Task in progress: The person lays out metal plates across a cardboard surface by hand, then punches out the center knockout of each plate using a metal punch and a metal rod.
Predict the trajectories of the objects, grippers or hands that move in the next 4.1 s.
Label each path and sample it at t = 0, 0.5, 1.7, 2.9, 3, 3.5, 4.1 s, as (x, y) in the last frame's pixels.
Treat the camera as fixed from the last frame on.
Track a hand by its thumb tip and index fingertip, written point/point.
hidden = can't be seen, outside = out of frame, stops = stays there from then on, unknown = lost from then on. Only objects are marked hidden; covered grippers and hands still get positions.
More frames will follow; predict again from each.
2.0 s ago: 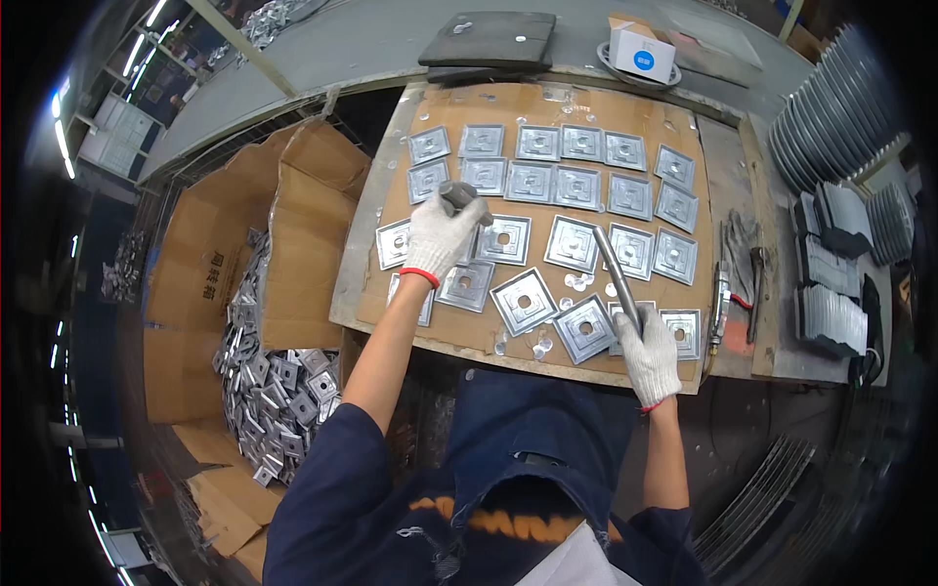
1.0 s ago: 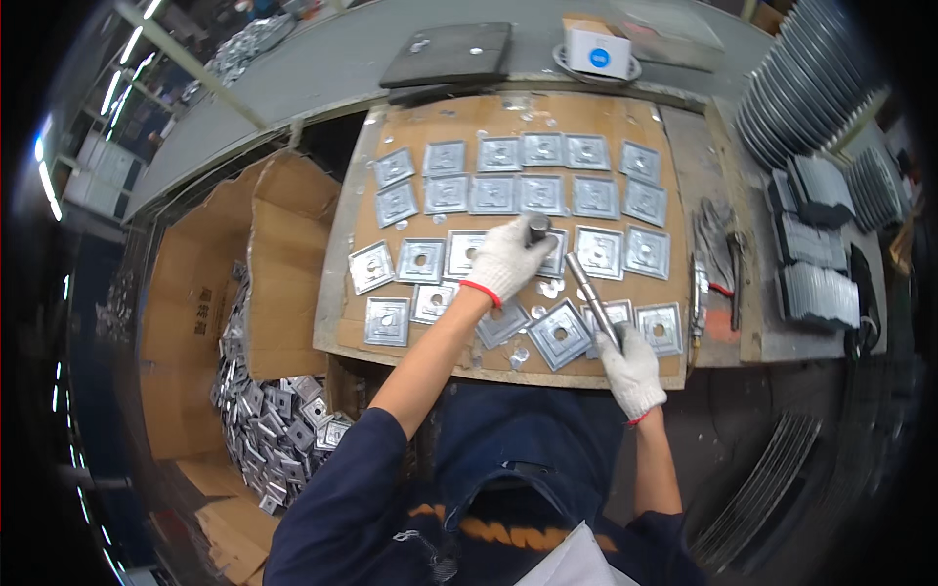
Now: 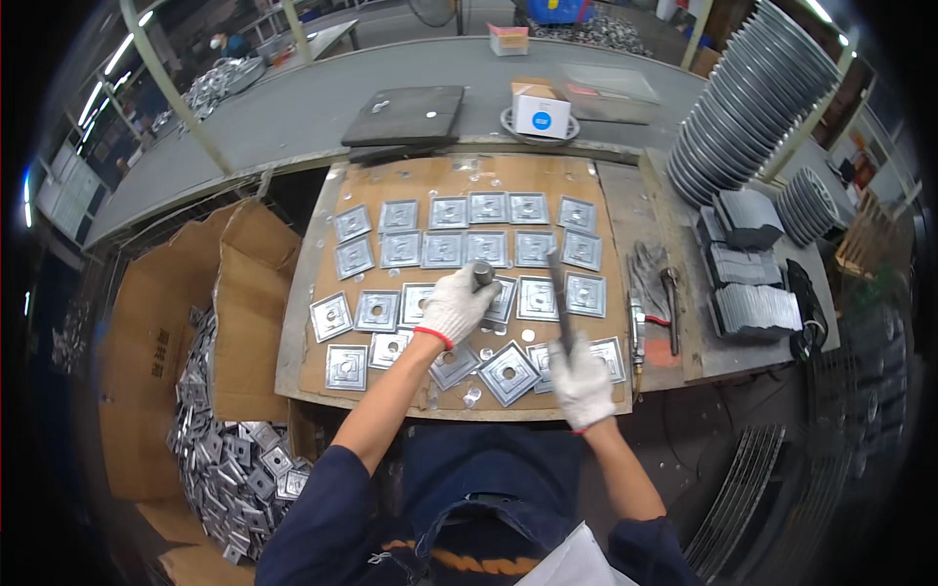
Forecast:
short metal punch: (482, 277) (441, 249) (542, 280) (528, 272) (515, 264) (568, 263) (593, 272)
long metal rod: (561, 303) (558, 297) (590, 290) (574, 338) (579, 335) (610, 341) (635, 334)
square metal plate: (538, 299) (538, 299) (538, 299) (539, 299) (521, 297) (506, 290) (506, 290)
left hand: (498, 287)/(486, 279) (460, 256)/(449, 249) (555, 295)/(540, 280) (542, 287)/(535, 272) (531, 279)/(524, 267) (578, 276)/(571, 272) (598, 287)/(584, 273)
right hand: (550, 345)/(565, 348) (560, 337)/(570, 338) (593, 329)/(602, 333) (582, 363)/(595, 363) (576, 370)/(589, 368) (606, 372)/(612, 373) (629, 364)/(635, 364)

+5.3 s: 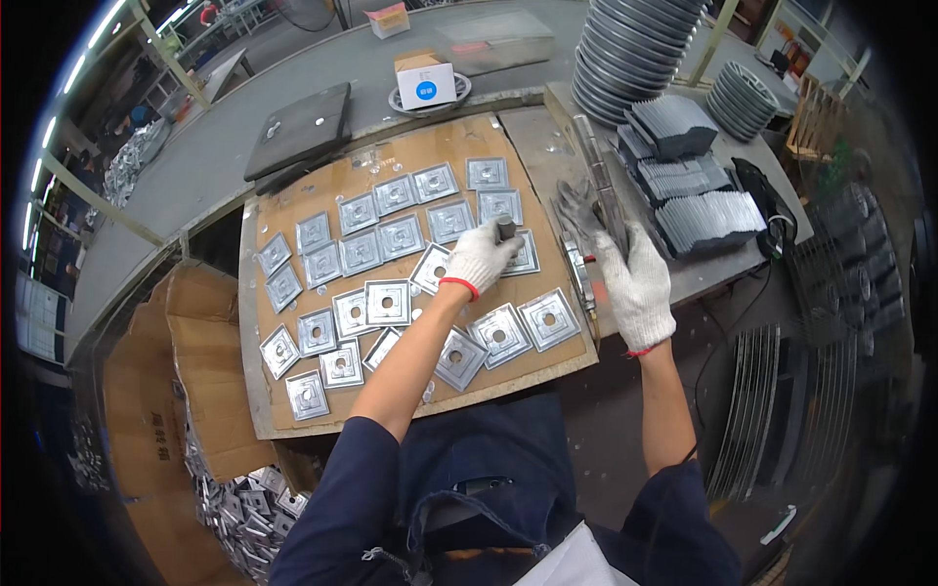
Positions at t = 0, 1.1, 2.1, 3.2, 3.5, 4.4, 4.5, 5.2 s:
short metal punch: (504, 230) (514, 232) (512, 237) (445, 232) (437, 191) (502, 199) (509, 203) (508, 203)
long metal rod: (602, 186) (572, 276) (607, 236) (532, 333) (540, 337) (534, 331) (536, 322) (558, 152)
left hand: (523, 241)/(509, 234) (523, 245)/(506, 233) (524, 252)/(509, 243) (471, 247)/(460, 236) (461, 199)/(450, 197) (514, 213)/(500, 203) (517, 216)/(503, 204) (515, 219)/(510, 209)
right hand: (601, 238)/(615, 227) (576, 308)/(586, 306) (595, 286)/(604, 277) (540, 368)/(554, 366) (545, 368)/(557, 370) (543, 361)/(552, 359) (543, 354)/(552, 350) (562, 204)/(576, 202)

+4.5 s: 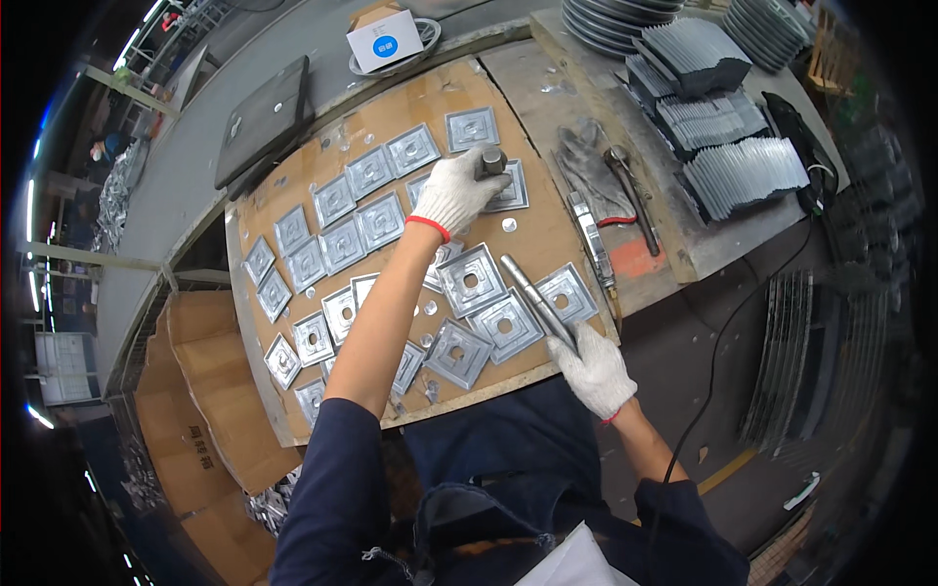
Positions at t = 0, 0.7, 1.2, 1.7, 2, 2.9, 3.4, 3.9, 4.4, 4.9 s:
short metal punch: (492, 163) (491, 163) (491, 159) (488, 159) (491, 165) (473, 175) (480, 176) (487, 178) (499, 169) (512, 195)
long metal rod: (539, 303) (529, 108) (507, 120) (539, 153) (560, 235) (548, 271) (548, 264) (499, 182) (566, 218) (552, 192)
square metal plate: (501, 186) (501, 186) (501, 186) (501, 186) (499, 203) (494, 203) (494, 203) (494, 203) (519, 200) (524, 220)
left hand: (504, 178)/(487, 164) (502, 182)/(496, 168) (503, 177)/(493, 168) (507, 177)/(491, 167) (508, 179)/(500, 166) (493, 193)/(477, 178) (495, 194)/(479, 185) (501, 194)/(481, 186) (516, 188)/(506, 170) (520, 214)/(522, 191)
right hand: (549, 343)/(562, 331) (544, 184)/(565, 174) (530, 186)/(547, 171) (555, 205)/(577, 202) (568, 266)/(586, 262) (558, 302)/(580, 303) (557, 289)/(578, 288) (517, 220)/(546, 224) (569, 263)/(593, 246) (561, 233)/(583, 233)

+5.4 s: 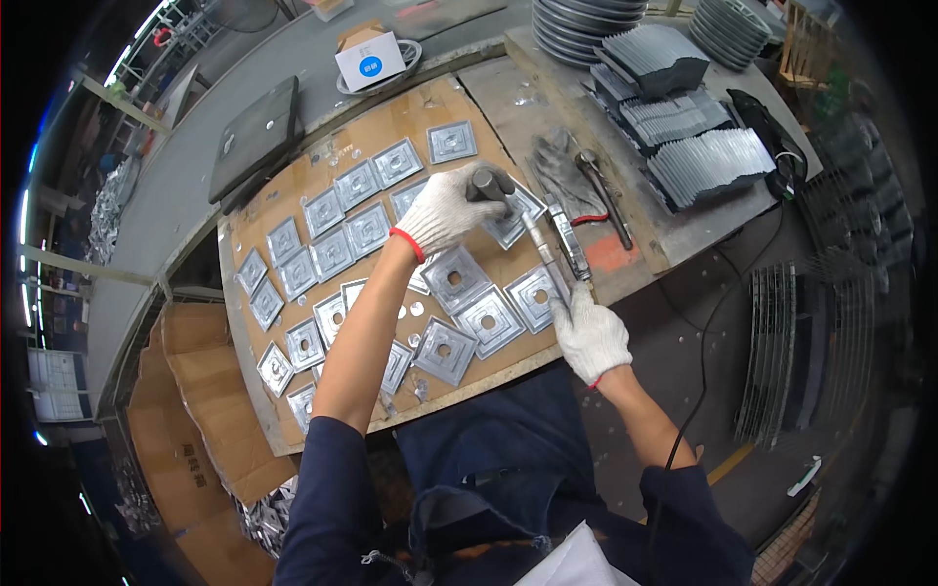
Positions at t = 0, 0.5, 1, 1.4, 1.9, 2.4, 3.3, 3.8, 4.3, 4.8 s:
short metal punch: (488, 183) (481, 197) (432, 153) (392, 180) (402, 181) (406, 180) (382, 184) (336, 211) (353, 207) (360, 207)
long metal rod: (548, 261) (535, 201) (543, 274) (534, 285) (463, 200) (425, 176) (480, 208) (523, 271) (524, 246) (343, 173)
square metal plate: (511, 215) (500, 214) (493, 190) stops
square metal plate: (412, 202) (412, 202) (412, 202) (412, 202) (412, 202) (412, 202) (444, 220) (422, 211) stops
left hand: (500, 212)/(502, 195) (490, 217)/(492, 196) (459, 173)/(450, 162) (411, 189)/(399, 181) (417, 190)/(407, 185) (421, 189)/(408, 186) (405, 198)/(400, 182) (355, 217)/(348, 213) (370, 217)/(353, 210) (374, 214)/(363, 214)
right hand: (553, 303)/(573, 295) (540, 247)/(563, 248) (554, 317)/(572, 307) (545, 320)/(561, 311) (484, 244)/(505, 238) (444, 210)/(472, 206) (496, 238)/(519, 240) (534, 295)/(558, 295) (536, 271)/(564, 272) (366, 224)/(395, 216)

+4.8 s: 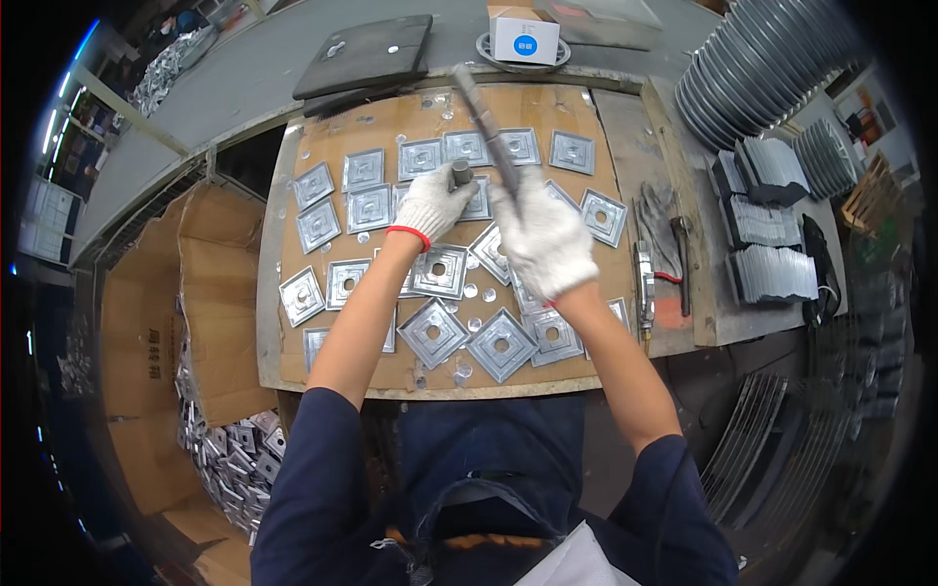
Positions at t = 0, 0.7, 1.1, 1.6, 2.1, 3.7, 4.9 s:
short metal punch: (460, 173) (482, 166) (416, 160) (456, 161) (481, 163) (481, 173) (475, 188)
long metal rod: (490, 136) (551, 239) (544, 244) (521, 244) (531, 259) (537, 196) (530, 215)
square metal plate: (469, 198) (492, 209) (491, 193) (491, 193) (491, 193) (502, 199) (507, 235)
left hand: (474, 186)/(457, 180) (500, 184)/(491, 172) (443, 175)/(434, 170) (475, 175)/(468, 170) (491, 181)/(482, 170) (492, 191)/(490, 175) (491, 209)/(492, 191)
right hand: (495, 197)/(518, 201) (554, 267)/(572, 276) (551, 277)/(567, 286) (526, 271)/(548, 278) (540, 286)/(560, 294) (541, 237)/(557, 245) (537, 256)/(552, 259)

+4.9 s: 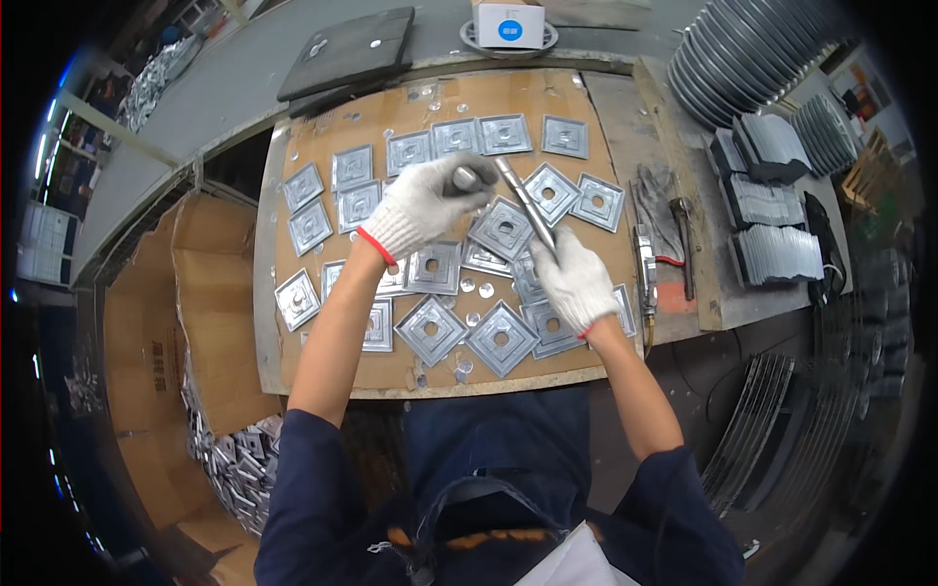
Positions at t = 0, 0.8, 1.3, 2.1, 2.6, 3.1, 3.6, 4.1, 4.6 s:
short metal punch: (467, 179) (391, 176) (402, 171) (400, 172) (398, 171) (378, 157) (340, 186) (348, 180) (357, 180)
long metal rod: (526, 204) (539, 272) (501, 255) (402, 90) (476, 165) (512, 216) (464, 258) (428, 229) (360, 184)
left hand: (485, 199)/(485, 180) (404, 188)/(395, 178) (413, 186)/(402, 176) (413, 186)/(404, 179) (415, 184)/(402, 175) (396, 172)/(386, 163) (354, 196)/(347, 191) (364, 192)/(355, 190) (369, 187)/(354, 186)
right hand: (536, 245)/(552, 247) (547, 308)/(561, 304) (514, 292)/(531, 290) (407, 163)/(432, 158) (484, 212)/(505, 210) (522, 255)/(541, 256) (480, 286)/(502, 283) (443, 256)/(470, 251) (378, 209)/(407, 205)

